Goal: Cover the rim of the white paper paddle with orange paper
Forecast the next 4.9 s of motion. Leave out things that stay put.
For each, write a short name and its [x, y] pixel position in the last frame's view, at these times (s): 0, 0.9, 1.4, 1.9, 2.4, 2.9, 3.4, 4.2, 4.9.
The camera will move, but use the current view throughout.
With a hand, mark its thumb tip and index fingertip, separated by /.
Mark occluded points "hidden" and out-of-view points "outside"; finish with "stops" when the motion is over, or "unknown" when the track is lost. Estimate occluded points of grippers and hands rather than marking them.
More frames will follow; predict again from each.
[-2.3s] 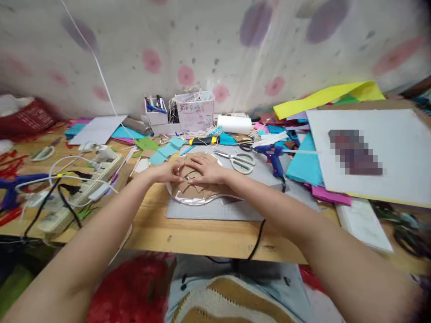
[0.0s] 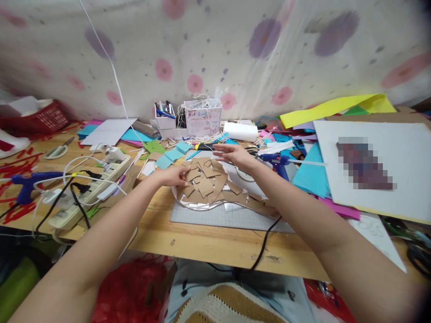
left hand: [188, 185]/[191, 169] [188, 186]/[192, 170] [189, 185]/[191, 170] [189, 186]/[192, 174] [188, 185]/[192, 173] [189, 185]/[192, 172] [189, 185]/[193, 171] [194, 153]/[192, 157] [193, 152]/[191, 160]
right hand: [220, 156]/[213, 146] [207, 162]/[199, 162] [207, 165]/[199, 166] [215, 169]/[209, 167] [217, 172]/[210, 170] [202, 170]/[201, 162] [205, 167]/[201, 162] [233, 156]/[240, 172] [232, 201]/[235, 184]

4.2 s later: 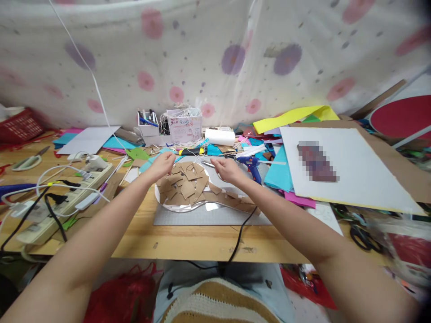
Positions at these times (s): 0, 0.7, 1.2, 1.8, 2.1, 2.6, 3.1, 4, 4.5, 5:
cardboard-covered white paper paddle: [194, 187] [193, 187] [191, 186] [187, 137] [173, 128] [183, 176] [186, 178] [194, 176] stops
left hand: [175, 158]/[173, 163] [175, 157]/[173, 165] [171, 156]/[166, 154] [121, 109]/[125, 126] [101, 119]/[114, 135] [165, 140]/[163, 143] [183, 154]/[180, 151] [190, 149]/[187, 159] [190, 135]/[187, 147] [189, 147]/[185, 149]
right hand: [210, 160]/[218, 174] [212, 201]/[215, 186] [207, 203]/[210, 181] [206, 165]/[217, 153] [199, 155]/[208, 136] [214, 172]/[204, 153] [214, 166]/[199, 157] [222, 163]/[227, 168] [277, 154]/[277, 157] [279, 161]/[273, 164]

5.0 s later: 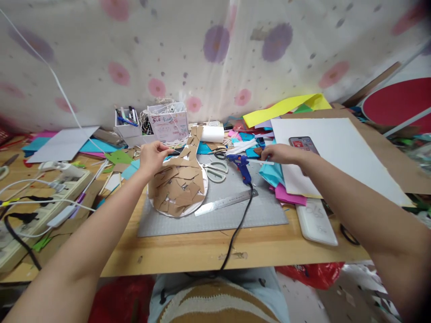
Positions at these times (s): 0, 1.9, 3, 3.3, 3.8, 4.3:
left hand: [172, 149]/[168, 152] [181, 154]/[180, 155] [167, 142]/[167, 138] [164, 141]/[162, 137] [172, 139]/[169, 145] [192, 137]/[186, 137]

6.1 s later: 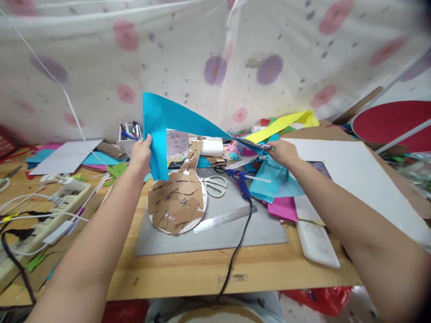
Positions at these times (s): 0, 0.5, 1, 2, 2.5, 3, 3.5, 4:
bright blue paper sheet: [176, 119] [154, 122] [135, 125] [207, 123] [248, 117] [289, 144] [286, 138] [286, 138]
lavender paper offcut: [251, 145] [270, 165] [269, 180] stops
right hand: [266, 149]/[265, 149] [286, 163]/[278, 160] [275, 154]/[268, 151] [233, 119]/[230, 117] [243, 124]/[245, 112] [290, 134]/[320, 120] [275, 156]/[281, 160] [263, 158]/[264, 158]

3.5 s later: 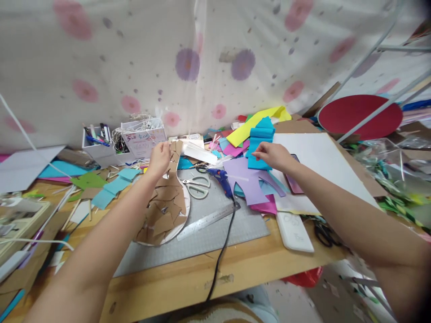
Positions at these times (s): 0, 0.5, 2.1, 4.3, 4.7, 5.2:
plastic-wrapped green paper pack: hidden hidden hidden [238, 118] [226, 106] [220, 106]
left hand: [168, 143]/[169, 152] [165, 149]/[161, 146] [182, 137]/[185, 148] [241, 116]/[239, 118] [218, 106]/[219, 99] [196, 109]/[194, 99]
right hand: [253, 153]/[258, 157] [242, 155]/[243, 156] [272, 194]/[273, 182] [234, 97]/[239, 102] [240, 91]/[238, 98] [252, 117]/[250, 119]

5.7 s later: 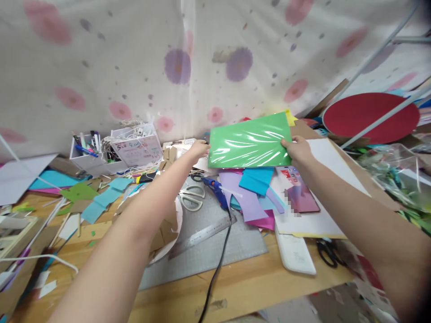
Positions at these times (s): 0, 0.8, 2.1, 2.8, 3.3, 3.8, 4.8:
plastic-wrapped green paper pack: [250, 143] [250, 140] [250, 124] [250, 116] [252, 123] [237, 149] [242, 143]
left hand: [215, 145]/[212, 142] [216, 161]/[212, 162] [183, 138]/[186, 141] [214, 142]/[217, 142] [206, 144]/[204, 140] unknown
right hand: [280, 142]/[283, 141] [281, 137]/[283, 125] [286, 120]/[291, 105] [285, 113]/[292, 99] [286, 121]/[292, 108] [255, 134]/[256, 130] [214, 163]/[221, 165]

